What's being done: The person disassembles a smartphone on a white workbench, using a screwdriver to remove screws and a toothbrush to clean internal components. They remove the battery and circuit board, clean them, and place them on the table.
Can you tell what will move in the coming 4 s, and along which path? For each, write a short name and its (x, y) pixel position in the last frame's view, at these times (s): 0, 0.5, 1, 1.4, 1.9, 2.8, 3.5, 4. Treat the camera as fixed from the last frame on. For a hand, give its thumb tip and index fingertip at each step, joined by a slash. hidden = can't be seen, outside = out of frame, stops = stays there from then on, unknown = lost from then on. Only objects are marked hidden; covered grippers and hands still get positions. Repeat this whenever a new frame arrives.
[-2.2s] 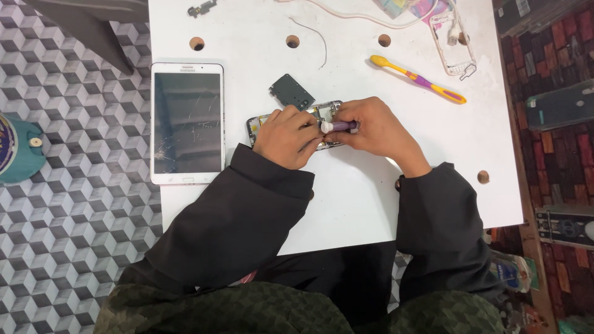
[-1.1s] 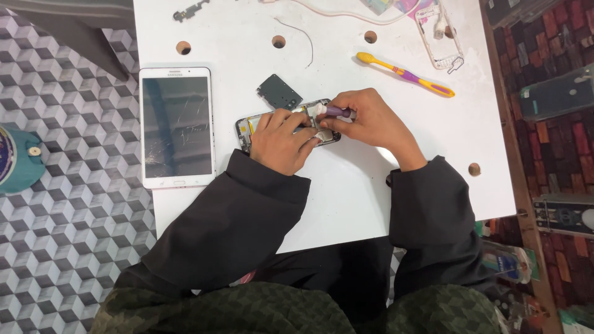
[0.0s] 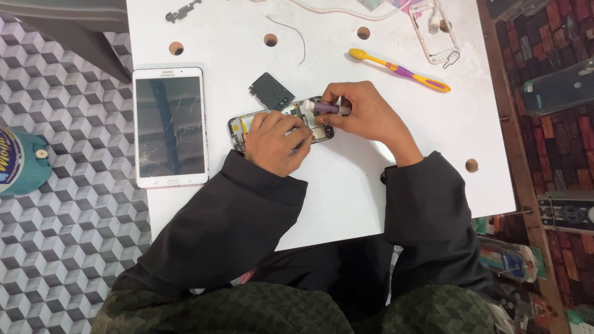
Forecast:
left hand: (309, 136)/(309, 133) (304, 133)/(306, 128) (302, 137)/(307, 130) (312, 155)/(305, 133) (311, 151)/(306, 130) (310, 151)/(306, 126) (308, 139)/(304, 128) (305, 132)/(303, 129)

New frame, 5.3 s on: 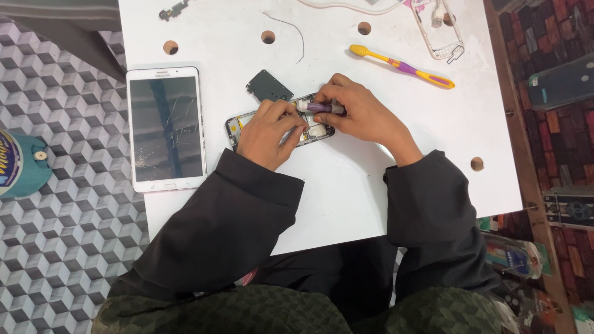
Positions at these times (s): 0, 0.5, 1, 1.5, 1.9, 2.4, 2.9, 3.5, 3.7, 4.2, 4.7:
purple screwdriver with white cap: (320, 108) (320, 108) (319, 108) (323, 100) (331, 96) (340, 90) (337, 92) (340, 95) (359, 81) (354, 78) (345, 92)
black plastic motherboard cover: (269, 88) (269, 88) (269, 88) (269, 88) (269, 88) (280, 80) (284, 78) (305, 63) (313, 75) (320, 110) (315, 113)
left hand: (303, 130)/(302, 126) (298, 135)/(303, 129) (309, 147)/(303, 128) (306, 144)/(305, 127) (306, 131)/(301, 111) (285, 96)/(270, 67) (297, 88)/(269, 48) (299, 71)/(294, 61) (310, 75)/(304, 66) (331, 122)/(321, 113) (310, 149)/(310, 84)
right hand: (321, 120)/(318, 105) (322, 120)/(318, 105) (321, 120)/(318, 106) (318, 113)/(319, 100) (329, 96)/(323, 82) (330, 82)/(330, 73) (327, 83)/(329, 75) (320, 90)/(321, 66) (334, 72)/(328, 73) (333, 97)/(337, 85) (326, 116)/(320, 86)

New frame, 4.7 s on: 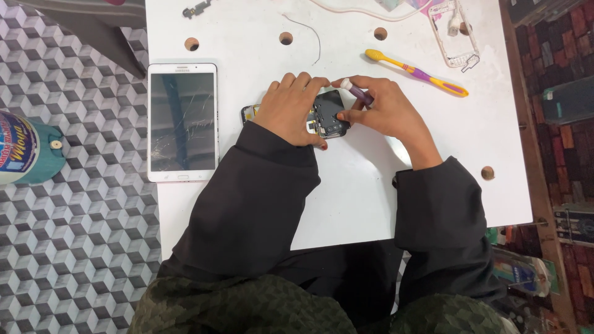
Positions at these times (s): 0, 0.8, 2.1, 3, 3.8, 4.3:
purple screwdriver with white cap: (360, 94) (361, 85) (351, 86) (347, 88) (343, 89) (341, 91)
left hand: (323, 149)/(326, 85) (330, 85)/(314, 35) (332, 137)/(331, 74) (326, 137)/(324, 80) (323, 141)/(318, 93) (327, 139)/(317, 103)
right hand: (341, 117)/(336, 87) (351, 92)/(340, 79) (341, 97)/(339, 86) (340, 96)/(339, 89) (337, 100)/(337, 88) (336, 101)/(337, 89)

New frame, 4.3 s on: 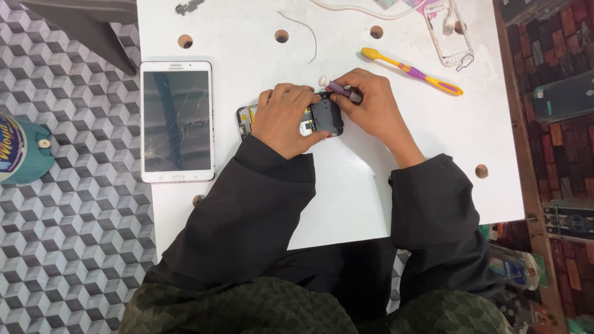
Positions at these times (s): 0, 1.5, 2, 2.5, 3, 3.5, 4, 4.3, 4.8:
opened black smartphone: (290, 119) (271, 105) (275, 105) (294, 122) stops
purple screwdriver with white cap: (340, 90) (333, 116) (339, 88) (331, 99) (330, 99) (334, 103) (335, 103) (360, 70) (352, 75)
black plastic motherboard cover: (326, 114) (306, 91) (310, 95) (330, 119) stops
left hand: (326, 139)/(316, 102) (312, 118)/(298, 76) (316, 122)/(303, 79) (332, 143)/(320, 108) (329, 143)/(324, 101) stops
right hand: (335, 99)/(336, 88) (337, 120)/(336, 113) (343, 99)/(347, 90) (332, 107)/(334, 97) (332, 112)/(335, 100) (336, 115)/(328, 98) (337, 114)/(333, 101) (344, 81)/(351, 76) (339, 84)/(360, 47)

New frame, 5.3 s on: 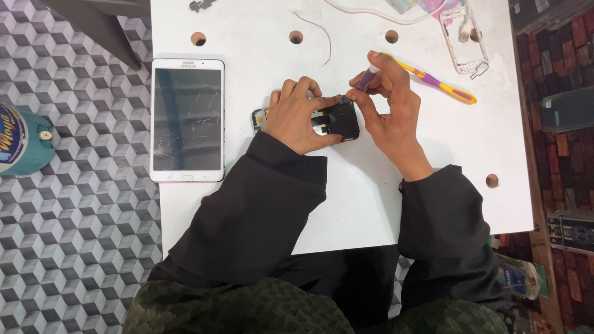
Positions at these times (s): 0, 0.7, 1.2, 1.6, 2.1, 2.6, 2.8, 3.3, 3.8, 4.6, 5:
purple screwdriver with white cap: (365, 82) (363, 83) (363, 84) (366, 83) (363, 85) (366, 86) (373, 83) (361, 85) (359, 92) (363, 88) (356, 92)
left hand: (339, 144)/(338, 102) (340, 144)/(338, 102) (339, 145)/(338, 104) (339, 145)/(338, 104) (339, 145)/(338, 103) (339, 144)/(337, 103) (339, 143)/(339, 102) (338, 144)/(335, 108) (339, 146)/(337, 108) (322, 156)/(336, 101) (328, 149)/(332, 105)
right hand: (350, 91)/(372, 54) (349, 93)/(370, 58) (349, 92)/(371, 57) (350, 91)/(376, 57) (348, 93)/(369, 59) (352, 90)/(378, 75) (359, 86)/(387, 69) (343, 94)/(373, 72) (345, 103)/(366, 77) (367, 104)/(379, 80) (354, 101)/(371, 78)

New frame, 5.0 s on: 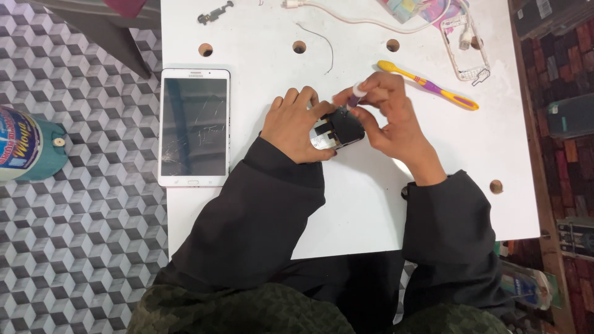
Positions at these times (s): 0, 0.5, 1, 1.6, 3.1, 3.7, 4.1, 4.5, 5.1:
opened black smartphone: (316, 135) (313, 124) (319, 125) (322, 120) stops
purple screwdriver with white cap: (354, 99) (374, 79) (366, 84) (359, 99) (343, 120) (345, 114) (349, 106) (351, 104) (358, 105)
black plastic motherboard cover: (345, 126) (316, 94) (321, 89) (320, 84) stops
left hand: (329, 155)/(332, 112) (336, 124)/(298, 95) (322, 154)/(313, 84) (320, 168)/(325, 98) (319, 164)/(324, 97) (328, 163)/(322, 105) (335, 174)/(323, 160) (332, 174)/(322, 161) (346, 134)/(331, 132)
right hand: (352, 107)/(368, 85) (365, 88)/(392, 59) (358, 95)/(380, 68) (347, 108)/(372, 74) (335, 133)/(351, 98) (336, 125)/(354, 92) (340, 117)/(359, 82) (342, 115)/(362, 81) (349, 112)/(343, 113)

